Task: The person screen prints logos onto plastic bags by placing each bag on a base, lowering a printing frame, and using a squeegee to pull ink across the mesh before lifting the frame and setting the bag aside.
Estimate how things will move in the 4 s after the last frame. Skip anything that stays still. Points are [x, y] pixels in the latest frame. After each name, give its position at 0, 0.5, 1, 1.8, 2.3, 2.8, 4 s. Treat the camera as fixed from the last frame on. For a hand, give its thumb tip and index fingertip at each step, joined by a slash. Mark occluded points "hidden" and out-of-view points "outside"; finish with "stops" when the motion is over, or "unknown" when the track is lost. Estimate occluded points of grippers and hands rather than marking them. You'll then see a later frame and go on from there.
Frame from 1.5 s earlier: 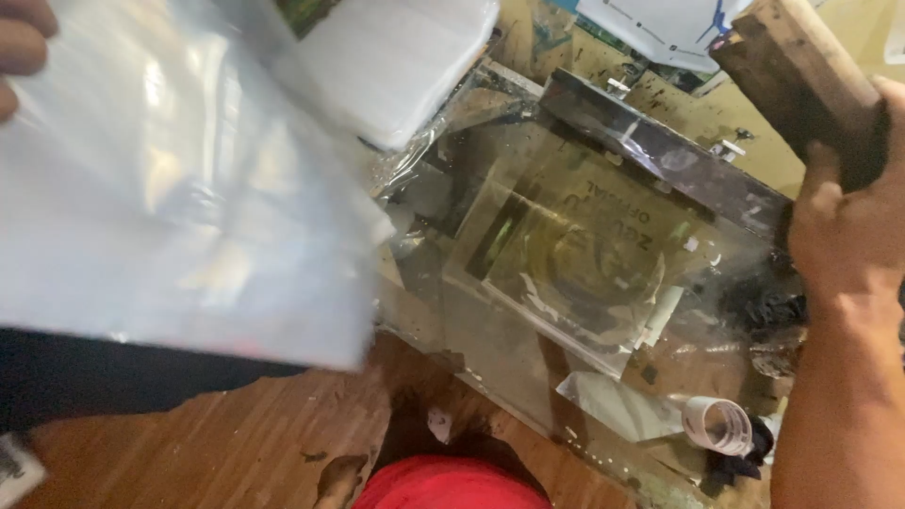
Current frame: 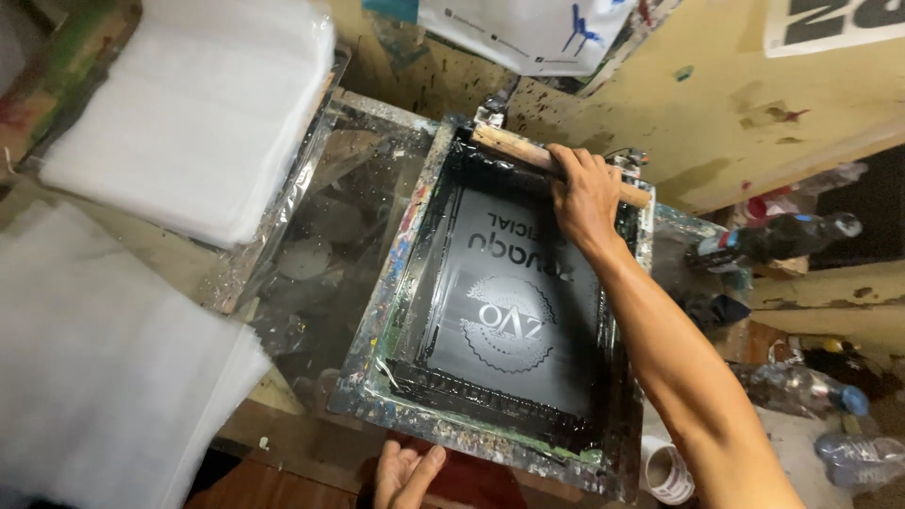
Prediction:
wooden squeegee: [560, 167] [558, 166] [546, 165] [538, 169] [577, 175] [572, 178] [571, 345]
left hand: [436, 449]/[402, 470] [437, 450]/[399, 474] [438, 453]/[400, 456] [443, 451]/[390, 459] [443, 450]/[394, 455] [439, 453]/[398, 477] [442, 455]/[430, 449]
right hand: [556, 183]/[550, 152] [550, 181]/[547, 149] [538, 179]/[536, 147] [531, 179]/[529, 150] [570, 190]/[567, 160] [567, 197]/[564, 164] [580, 363]/[570, 323]

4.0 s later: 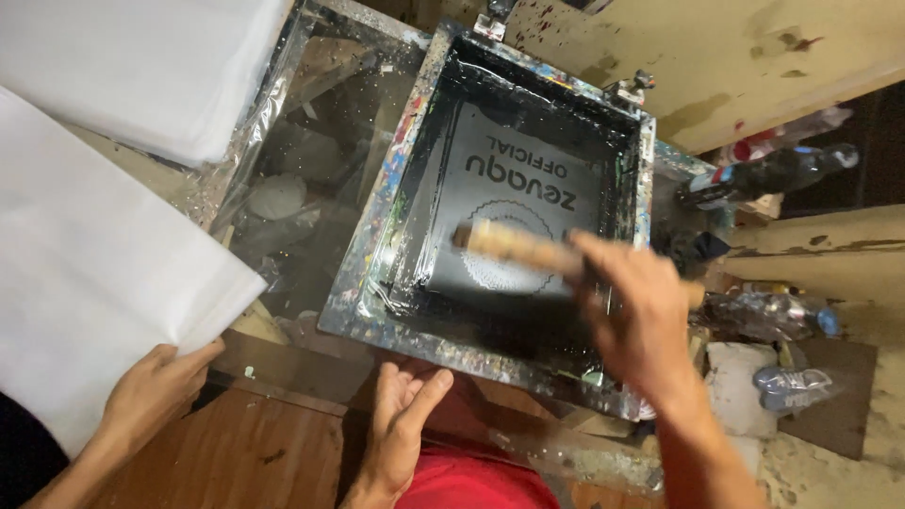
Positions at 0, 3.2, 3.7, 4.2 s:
left hand: [440, 375]/[426, 371] [536, 354]/[558, 370] [525, 360]/[541, 376] outside/[419, 505]

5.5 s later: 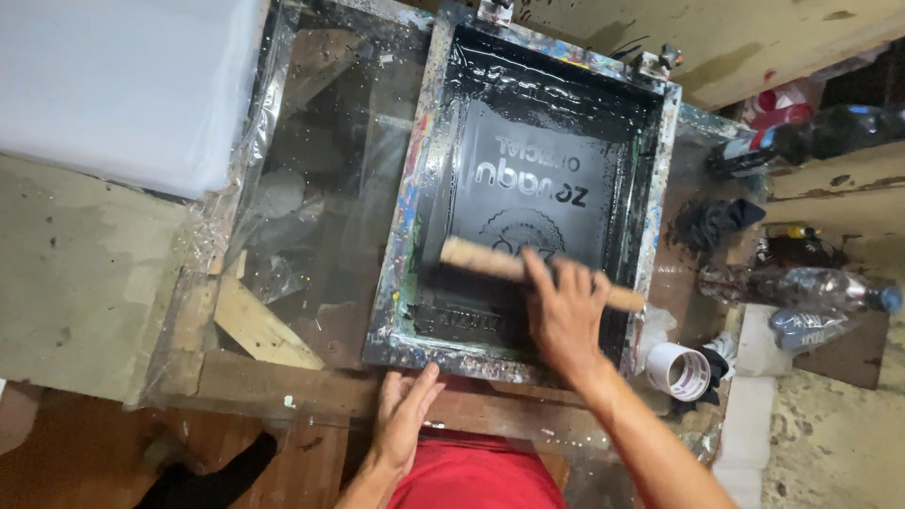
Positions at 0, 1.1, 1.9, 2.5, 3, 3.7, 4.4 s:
wooden squeegee: [542, 276] outside outside outside [735, 304] [592, 94] [548, 314]
hinged screen printing frame: [530, 205] [632, 147] [662, 149] [640, 185] [602, 221] [529, 222] [530, 211]
clear plastic bag: hidden [519, 258] [523, 251] [379, 269] [214, 292] stops
left hand: [431, 371]/[416, 387] [444, 348]/[399, 303] [460, 326]/[438, 303] [247, 371]/[225, 342] [130, 408]/outside [451, 393]/[421, 382] [445, 383]/[432, 393]
right hand: [532, 286]/[528, 246] outside outside outside [767, 339]/[812, 310] [580, 112]/[579, 74] [541, 320]/[530, 288]

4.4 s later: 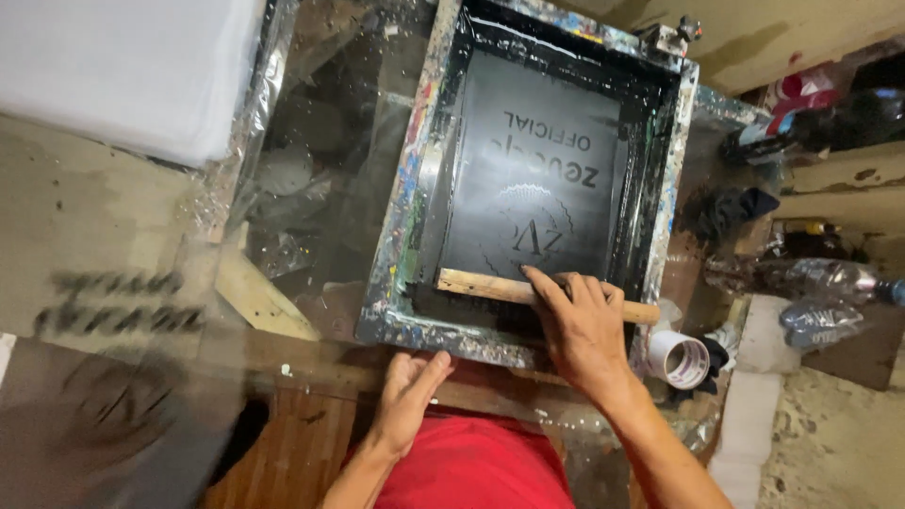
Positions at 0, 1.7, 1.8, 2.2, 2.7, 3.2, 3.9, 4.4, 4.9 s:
wooden squeegee: [546, 296] outside outside outside [686, 287] [549, 295] [570, 108] [634, 305] outside
hinged screen printing frame: [534, 191] [639, 124] [642, 119] [634, 135] [581, 186] [533, 187] [533, 197] [548, 172] [634, 118]
clear plastic bag: hidden [518, 240] [518, 237] [493, 242] [270, 243] [212, 373] hidden hidden hidden
clear plastic bag: hidden hidden hidden hidden [501, 363] hidden hidden hidden [518, 243]
left hand: [440, 360]/[427, 369] [427, 304]/[409, 272] [422, 295]/[406, 272] [370, 291]/[379, 282] [183, 357]/[95, 356] [430, 361]/[396, 377] [436, 356]/[419, 356] [468, 410]/[443, 354] [427, 302]/[401, 269]
right hand: [539, 301]/[529, 268] outside outside outside [736, 329]/[773, 297] [540, 309]/[539, 267] [556, 133]/[566, 81] [671, 307]/[676, 263] outside

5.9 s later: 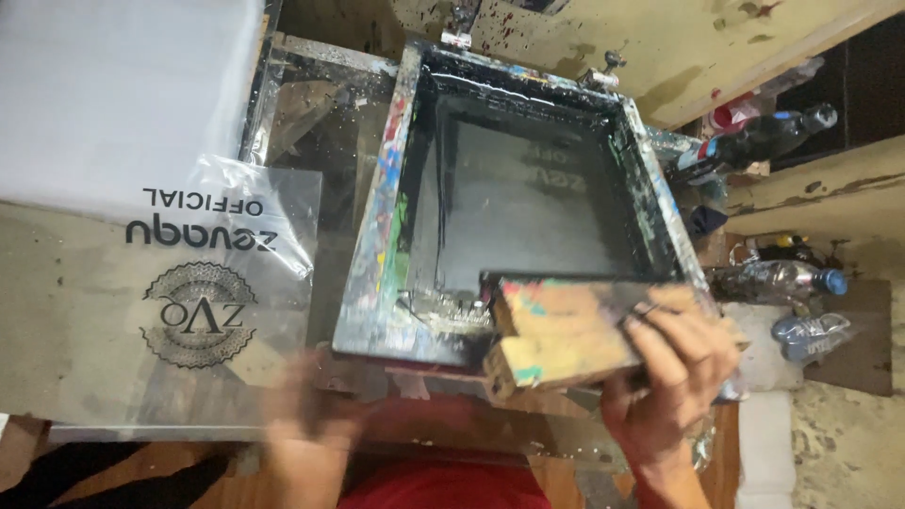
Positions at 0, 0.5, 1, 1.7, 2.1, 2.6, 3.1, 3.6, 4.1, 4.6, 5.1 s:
wooden squeegee: [608, 332] [540, 118] [520, 263] [523, 198] [520, 184] [608, 159] [760, 116] [686, 184] [551, 311] [515, 312] [524, 131]
hinged screen printing frame: [523, 212] [495, 234] [501, 227] [499, 229] [498, 239] [523, 209] [561, 164] [525, 194] [497, 226] [504, 225] [499, 235]
clear plastic bag: hidden hidden hidden hidden hidden [469, 305] [460, 266] [264, 263] [215, 279] stops
left hand: [351, 415]/[294, 408] [444, 420]/[417, 415] [437, 404]/[419, 408] [430, 381]/[440, 393] [442, 400]/[437, 415] [440, 350]/[396, 299] [381, 331]/[369, 327] [161, 372]/[86, 359] [440, 424]/[417, 406] [429, 395]/[396, 405] [431, 388]/[408, 408]
right hand: [645, 350]/[635, 321] [536, 141]/[525, 93] [517, 273]/[497, 238] [519, 210]/[510, 173] [519, 195]/[512, 158] unknown

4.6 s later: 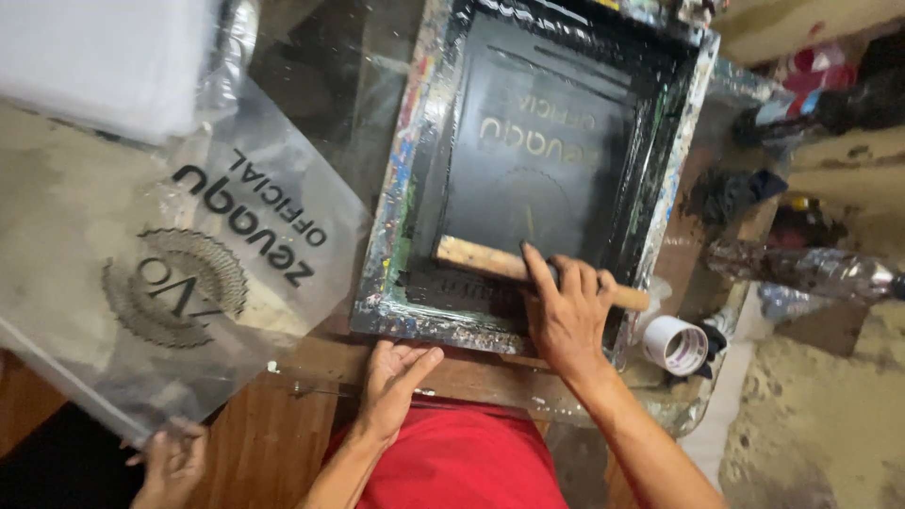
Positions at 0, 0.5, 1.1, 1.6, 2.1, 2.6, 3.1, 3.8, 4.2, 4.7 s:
wooden squeegee: [542, 274] [590, 49] [785, 203] [773, 224] [757, 255] [728, 308] [607, 267] [573, 140] [540, 293] [557, 175]
hinged screen printing frame: [540, 170] [533, 181] [587, 148] [591, 156] [598, 169] [610, 195] [541, 182] [535, 180] [535, 185] [528, 189]
clear plastic bag: [504, 347] [504, 347] [504, 347] [520, 227] [351, 195] [154, 187] stops
left hand: [436, 352]/[399, 358] [439, 346]/[413, 365] [505, 398]/[489, 312] [409, 287]/[392, 275] [242, 256]/[227, 263] outside [442, 380]/[414, 370] [435, 358]/[409, 369] [429, 342]/[413, 331] [433, 345]/[412, 370]
right hand: [524, 287]/[529, 247] [572, 86]/[586, 22] [799, 300]/[857, 263] unknown

